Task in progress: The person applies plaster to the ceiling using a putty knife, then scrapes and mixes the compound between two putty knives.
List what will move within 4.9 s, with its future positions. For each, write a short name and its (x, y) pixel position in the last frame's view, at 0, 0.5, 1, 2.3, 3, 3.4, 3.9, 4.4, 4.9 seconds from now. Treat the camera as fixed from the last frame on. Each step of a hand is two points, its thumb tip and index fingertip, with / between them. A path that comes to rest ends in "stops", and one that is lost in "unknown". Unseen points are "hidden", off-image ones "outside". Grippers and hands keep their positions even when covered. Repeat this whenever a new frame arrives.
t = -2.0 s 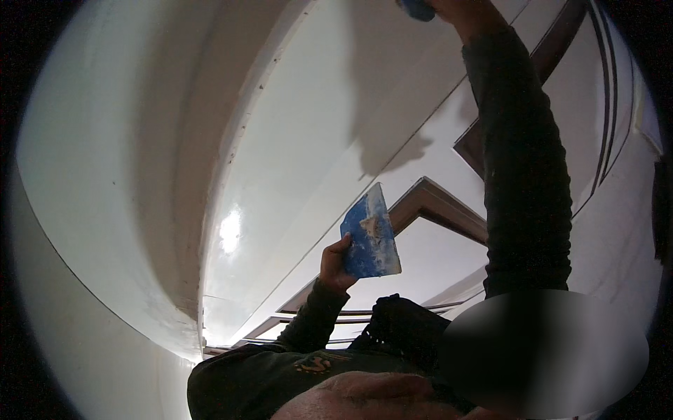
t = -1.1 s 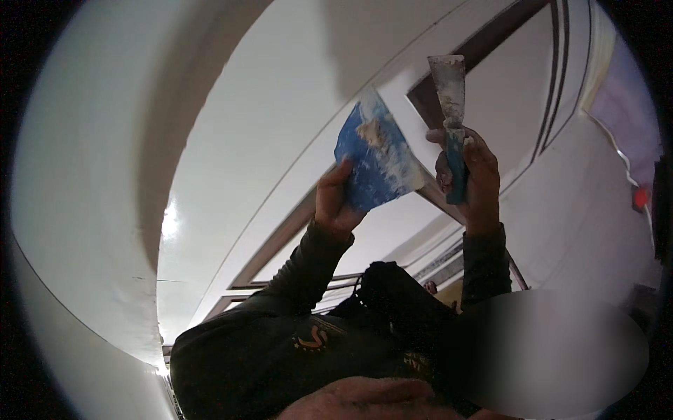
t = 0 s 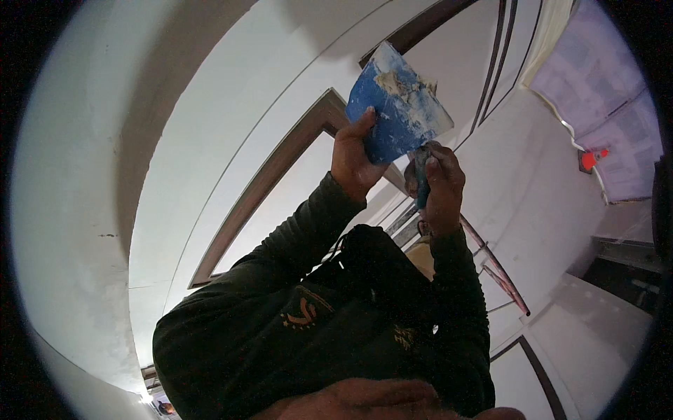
wide blue plastic scraper: (396, 105) (408, 128) (395, 120) (406, 169) (406, 179) stops
metal putty knife with teal handle: (423, 149) (465, 168) (448, 216) (475, 202) (468, 193) (463, 191) (474, 192) (473, 189) (468, 186)
left hand: (371, 110)/(386, 107) (376, 129)/(401, 122) (367, 122)/(382, 118) (390, 157)/(397, 152) (392, 164)/(400, 161) (395, 166)/(402, 161) (394, 159)/(402, 158) stops
right hand: (434, 158)/(426, 143) (486, 181)/(446, 165) (458, 205)/(438, 206) (489, 239)/(484, 201) (502, 220)/(481, 201) (490, 215)/(482, 205) (511, 221)/(491, 196) (506, 215)/(490, 196) (500, 213)/(489, 197)

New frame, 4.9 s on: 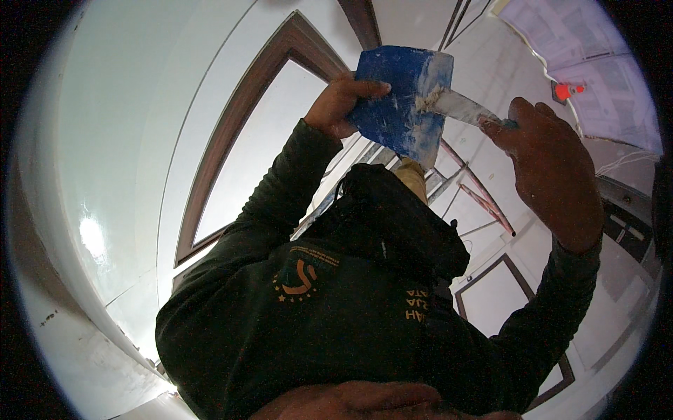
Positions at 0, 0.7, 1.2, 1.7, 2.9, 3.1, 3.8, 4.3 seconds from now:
wide blue plastic scraper: (402, 102) (401, 101) (407, 97) (408, 78) (375, 29) (406, 56) (426, 95) (402, 85)
metal putty knife with teal handle: (480, 114) (471, 115) (482, 112) (511, 109) outside outside (453, 26) (421, 23)
left hand: (387, 86)/(392, 84) (389, 91)/(392, 84) (393, 86)/(396, 81) (392, 71)/(396, 68) (364, 15)/(376, 10) (382, 32)/(394, 33) (403, 66)/(406, 61) (382, 59)/(380, 55)
right hand: (517, 146)/(503, 127) (505, 142)/(494, 128) (516, 138)/(509, 124) (527, 136)/(515, 108) outside (446, 16)/(434, 8) (472, 24)/(475, 9) (451, 10)/outside

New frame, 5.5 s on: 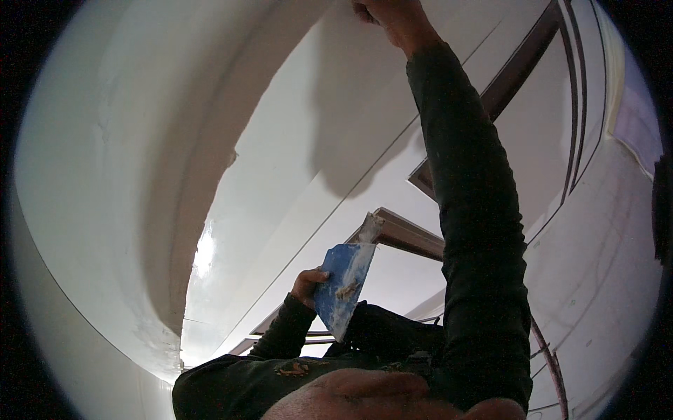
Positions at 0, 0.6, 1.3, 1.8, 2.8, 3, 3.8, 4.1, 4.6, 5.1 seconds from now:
wide blue plastic scraper: (344, 287) (345, 290) (342, 293) (344, 293) (344, 295) (344, 292) (344, 292) (353, 285) (383, 274) (407, 273)
metal putty knife with teal handle: (367, 231) (366, 234) (363, 237) (369, 237) (366, 241) (369, 237) (368, 236) (377, 228) (400, 224) (420, 228)
left hand: (323, 275)/(345, 266) (325, 279)/(345, 267) (322, 282)/(342, 270) (322, 282)/(346, 274) (325, 285)/(344, 278) (325, 282)/(346, 275) (325, 279)/(346, 276) (331, 275)/(351, 268) (368, 263)/(381, 258) (392, 261)/(404, 260)
right hand: outside/(361, 7) (357, 6)/(362, 7) outside outside (347, 12)/outside (346, 21)/(339, 1) (340, 22)/(337, 1) (369, 14)/outside (451, 224)/(456, 222) (428, 274)/(419, 256)

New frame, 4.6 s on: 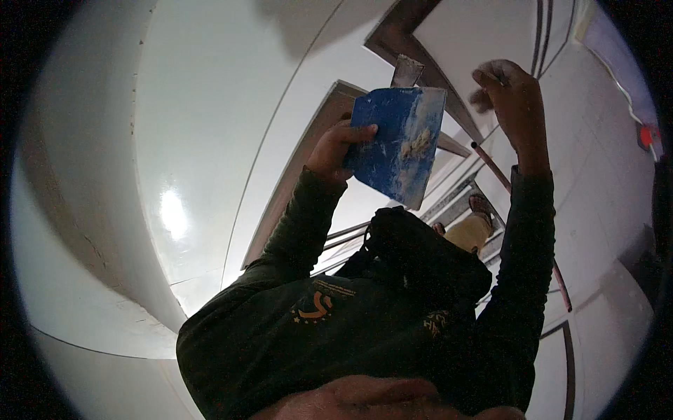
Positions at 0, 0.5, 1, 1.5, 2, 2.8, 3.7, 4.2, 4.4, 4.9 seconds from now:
wide blue plastic scraper: (395, 142) (422, 138) (425, 138) (426, 135) (414, 131) (363, 162) stops
metal putty knife with teal handle: (406, 75) (430, 79) (438, 75) (438, 76) (428, 73) (371, 91) stops
left hand: (376, 128)/(384, 123) (404, 122)/(410, 123) (408, 121)/(414, 122) (408, 113)/(415, 117) (388, 114)/(395, 112) (341, 151)/(348, 151) stops
right hand: (481, 69)/(481, 69) (459, 132)/(445, 110) (461, 146)/(452, 123) (465, 148)/(457, 137) (461, 40)/(453, 33) unknown

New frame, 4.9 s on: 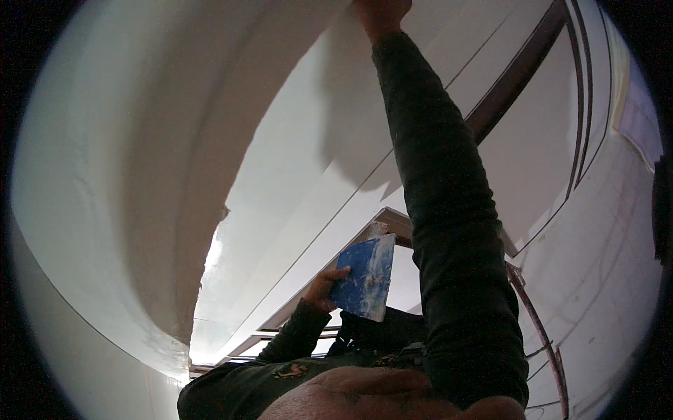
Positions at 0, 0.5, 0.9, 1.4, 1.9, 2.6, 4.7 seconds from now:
wide blue plastic scraper: (363, 276) (364, 275) (366, 276) (366, 272) (399, 256) (345, 250) (330, 239)
metal putty knife with teal handle: (379, 229) (379, 228) (382, 229) (380, 222) (417, 188) (404, 70) (388, 32)
left hand: (347, 269)/(360, 268) (346, 268)/(359, 268) (349, 269)/(361, 269) (347, 267)/(362, 264) (373, 252)/(398, 245) (329, 245)/(352, 239) (313, 243)/(327, 237)
right hand: outside outside (353, 7)/outside (384, 26)/(384, 5) (428, 247)/(414, 243) (397, 68)/(404, 49) outside

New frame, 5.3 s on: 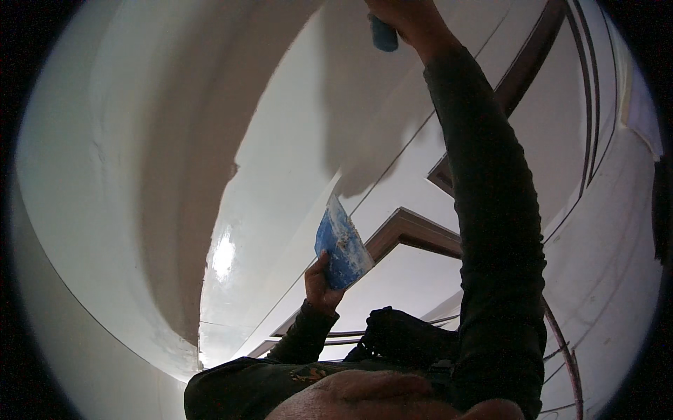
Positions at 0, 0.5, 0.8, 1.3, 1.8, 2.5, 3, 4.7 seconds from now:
wide blue plastic scraper: (341, 246) (329, 252) (341, 254) (337, 263) (335, 263) (338, 265) stops
metal putty knife with teal handle: (381, 26) (335, 66) (324, 74) (378, 46) (324, 71) (325, 62) (360, 56) (358, 84)
left hand: (324, 252)/(339, 243) (313, 258)/(328, 249) (323, 258)/(338, 249) (321, 267)/(335, 259) (317, 267)/(331, 259) (322, 267)/(336, 262) (323, 268)/(338, 263) (326, 271)/(342, 266)
right hand: outside (325, 30)/(324, 24) (320, 76)/(316, 68) (378, 11)/(369, 4) (322, 71)/(313, 58) (322, 64)/(314, 55) (347, 28)/(340, 13) (325, 58)/(329, 46)

